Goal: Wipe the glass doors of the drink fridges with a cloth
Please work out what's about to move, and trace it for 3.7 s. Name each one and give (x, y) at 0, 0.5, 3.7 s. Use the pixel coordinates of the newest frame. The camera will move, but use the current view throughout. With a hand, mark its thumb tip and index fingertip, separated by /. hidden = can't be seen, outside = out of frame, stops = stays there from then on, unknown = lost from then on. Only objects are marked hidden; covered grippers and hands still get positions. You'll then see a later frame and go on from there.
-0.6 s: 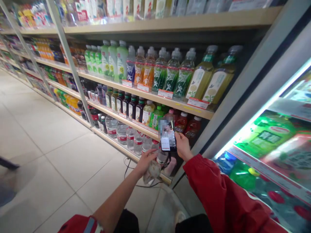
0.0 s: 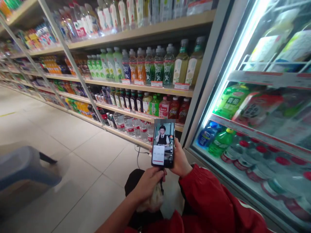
off-white cleaning cloth: (153, 201) (166, 225) hidden
black smartphone: (163, 144) (174, 152) (178, 115)
left hand: (164, 172)/(165, 179) (175, 189)/(176, 200) (168, 159)/(171, 166)
right hand: (172, 136)/(157, 141) (187, 145)/(165, 146) (182, 112)/(181, 113)

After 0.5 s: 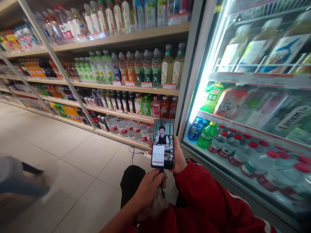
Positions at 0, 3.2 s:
black smartphone: (163, 144) (168, 114)
left hand: (164, 174)/(165, 184) (161, 156)/(164, 162)
right hand: (174, 137)/(155, 139) (171, 111)/(171, 112)

